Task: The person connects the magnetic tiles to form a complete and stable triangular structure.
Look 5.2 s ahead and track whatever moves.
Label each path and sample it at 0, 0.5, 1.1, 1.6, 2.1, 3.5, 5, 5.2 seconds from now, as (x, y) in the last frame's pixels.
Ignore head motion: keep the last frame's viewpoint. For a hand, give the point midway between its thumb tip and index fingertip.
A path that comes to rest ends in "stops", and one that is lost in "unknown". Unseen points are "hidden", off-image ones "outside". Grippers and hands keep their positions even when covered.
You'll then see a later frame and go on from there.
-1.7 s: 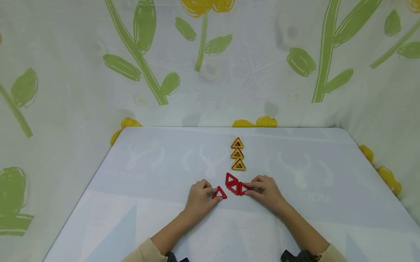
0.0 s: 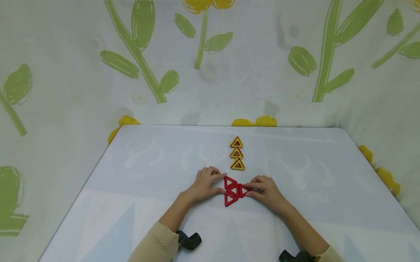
red triangular magnetic tile: (230, 199) (233, 199) (236, 199) (236, 200) (237, 200) (235, 199) (242, 199) (244, 196)
left hand: (225, 184) (224, 185) (223, 186) (224, 186) (224, 187) (229, 187) (227, 194) (226, 193)

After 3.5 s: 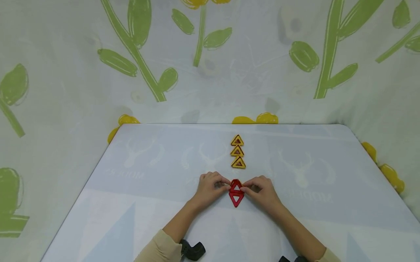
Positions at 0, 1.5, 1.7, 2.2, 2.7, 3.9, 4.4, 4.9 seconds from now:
red and yellow magnetic tile assembly: (236, 189) (238, 194) (238, 193) (238, 193) (239, 191) (238, 188) (238, 181) (238, 176)
red triangular magnetic tile: (236, 199) (243, 198) (245, 195) (245, 193) (245, 190) hidden hidden hidden
right hand: (241, 189) (240, 196) (243, 195) (248, 195) (247, 192) (241, 191) (241, 185) (242, 180)

